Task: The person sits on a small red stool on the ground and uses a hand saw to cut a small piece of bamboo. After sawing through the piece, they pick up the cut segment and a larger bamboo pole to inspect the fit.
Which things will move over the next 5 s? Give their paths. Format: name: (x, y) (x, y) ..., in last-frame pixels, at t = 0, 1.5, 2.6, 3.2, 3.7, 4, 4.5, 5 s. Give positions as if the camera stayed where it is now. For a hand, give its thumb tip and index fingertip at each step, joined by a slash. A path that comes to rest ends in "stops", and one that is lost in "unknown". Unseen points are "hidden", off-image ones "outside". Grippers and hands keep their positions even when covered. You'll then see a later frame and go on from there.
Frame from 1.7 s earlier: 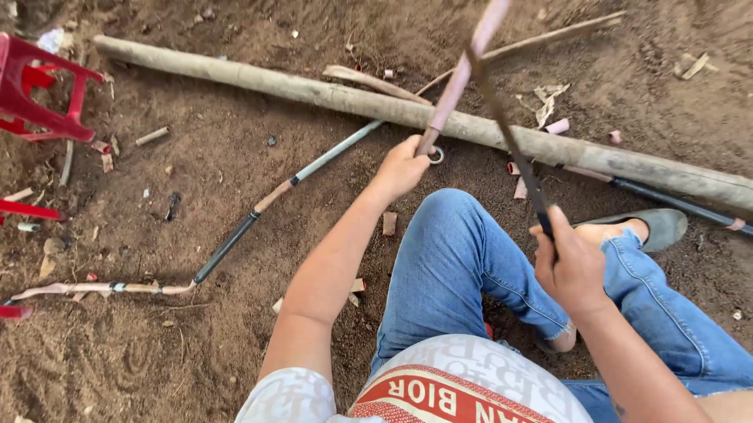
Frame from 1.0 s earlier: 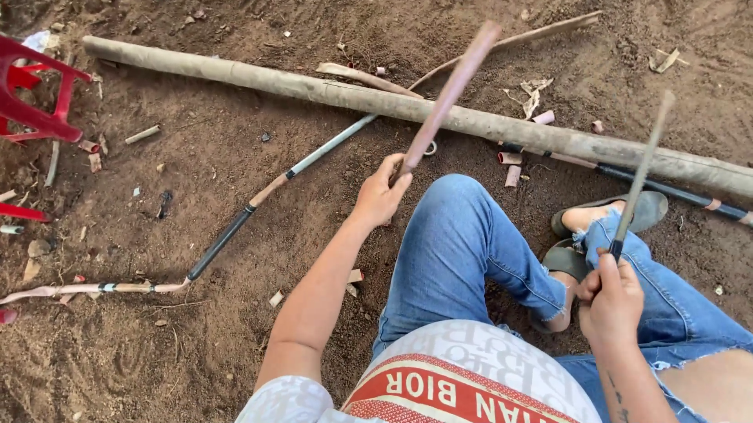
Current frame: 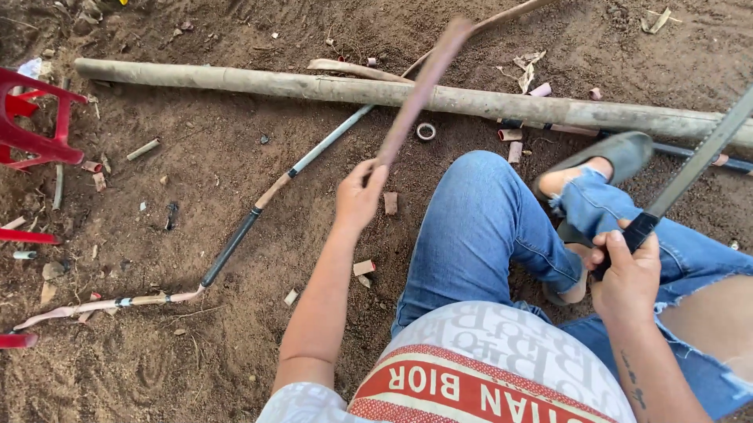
hand saw with black handle: (682, 182) (478, 174) (442, 207) stops
short pinkish tube with grey insert: (418, 98) (239, 90) (219, 92) (231, 97) (252, 137) (277, 164) (261, 172) (242, 141)
taped pink and dark grey jointed pipe with red end: (659, 148) (659, 148) (659, 148) (659, 148) (659, 148) (659, 148) (659, 148) (594, 168)
left hand: (384, 170)/(383, 159) (242, 127)/(235, 110) (246, 141)/(253, 141) (252, 142)/(256, 133) (262, 154)/(262, 143) (282, 163)/(275, 149) (244, 154)/(265, 162) (236, 142)/(257, 144)
right hand: (615, 235)/(625, 223) (503, 216)/(509, 212) (504, 166)/(512, 173) (511, 154)/(526, 141) (533, 132)/(557, 120) (539, 150)/(541, 142) (515, 174)/(523, 159) (539, 170)/(561, 152)

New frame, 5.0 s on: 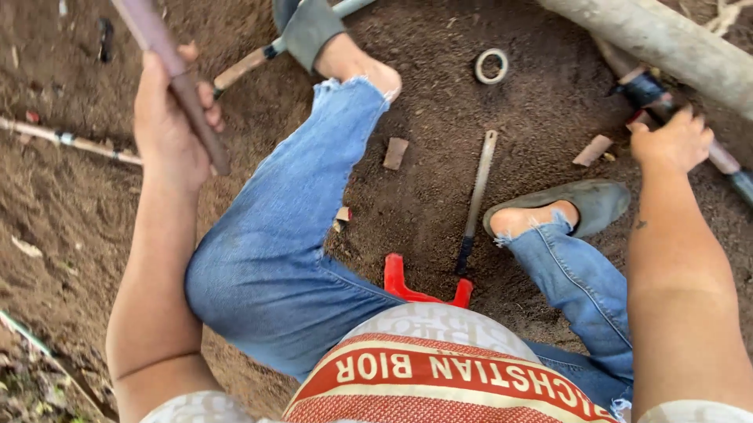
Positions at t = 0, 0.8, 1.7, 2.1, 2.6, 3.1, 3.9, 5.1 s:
short pinkish tube with grey insert: (159, 47) (127, 10) outside outside outside (178, 29) (217, 61) hidden
long brown tube with black tape band: (614, 56) (614, 56) (614, 56) (614, 56) (614, 56) (617, 32) (576, 19) (642, 85)
taped pink and dark grey jointed pipe with red end: (724, 162) (709, 206) (747, 238) (744, 246) (737, 258) (729, 230) stops
left hand: (144, 54)/(193, 51) (125, 29)/(170, 28) (204, 53)/(171, 39) (212, 53)/(205, 46) (200, 61)/(201, 54) (200, 89)/(184, 68) (212, 99)/(237, 87) unknown
right hand: (639, 126)/(689, 109) (618, 159)/(644, 160) (643, 147)/(671, 129) (621, 149)/(649, 149) (622, 165)/(657, 148) (569, 81)/(604, 64) (593, 111)/(621, 105) (656, 93)/(656, 85)

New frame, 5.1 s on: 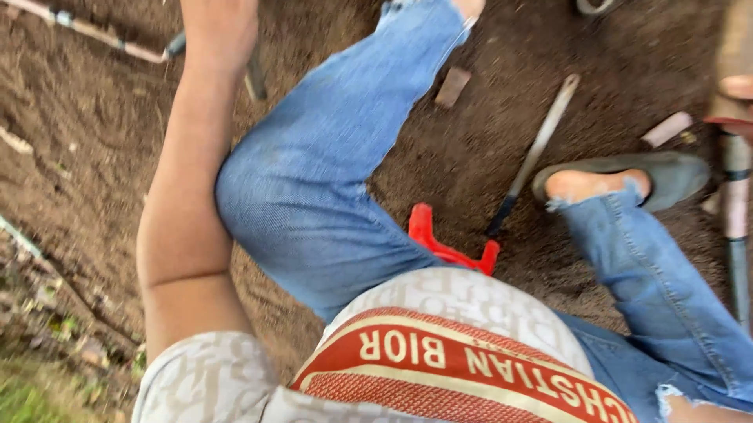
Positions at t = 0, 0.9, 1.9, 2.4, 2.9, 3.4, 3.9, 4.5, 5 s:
short pinkish tube with grey insert: hidden outside outside (300, 53) (368, 76) (369, 92) (381, 87) (361, 134) (409, 105)
long brown tube with black tape band: (735, 53) hidden outside outside outside outside outside outside outside

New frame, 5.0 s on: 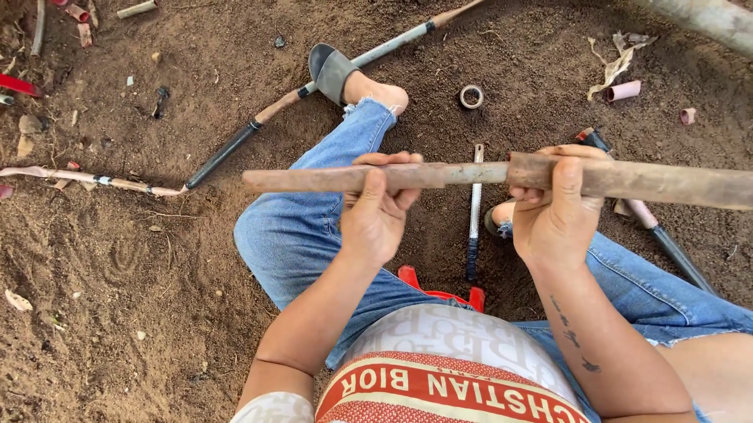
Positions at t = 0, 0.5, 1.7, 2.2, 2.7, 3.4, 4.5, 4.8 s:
short pinkish tube with grey insert: (365, 177) (434, 176) (472, 246) (484, 218) (492, 228) (492, 221) (486, 216) (482, 217)
long brown tube with black tape band: (694, 186) (721, 175) hidden hidden (745, 158) outside outside outside
left hand: (376, 168)/(384, 161) (459, 260)/(465, 230) (499, 274)/(502, 264) (479, 247)/(482, 215) (474, 257)/(470, 240) (502, 236)/(515, 204) (495, 228)/(511, 209) (489, 228)/(503, 219)
right hand: (576, 160)/(566, 152) (592, 160)/(603, 153) unknown

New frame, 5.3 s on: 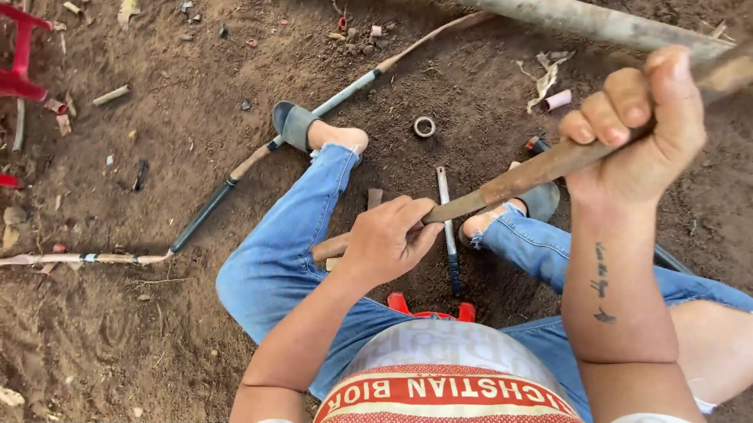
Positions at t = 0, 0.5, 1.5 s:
long brown tube with black tape band: (712, 80) (690, 127) (601, 191)
left hand: (434, 226)/(432, 212) (439, 223)/(438, 205) (446, 246)/(448, 224)
right hand: (676, 66)/(660, 76) (659, 105)/(657, 125) (636, 166)/(633, 153)

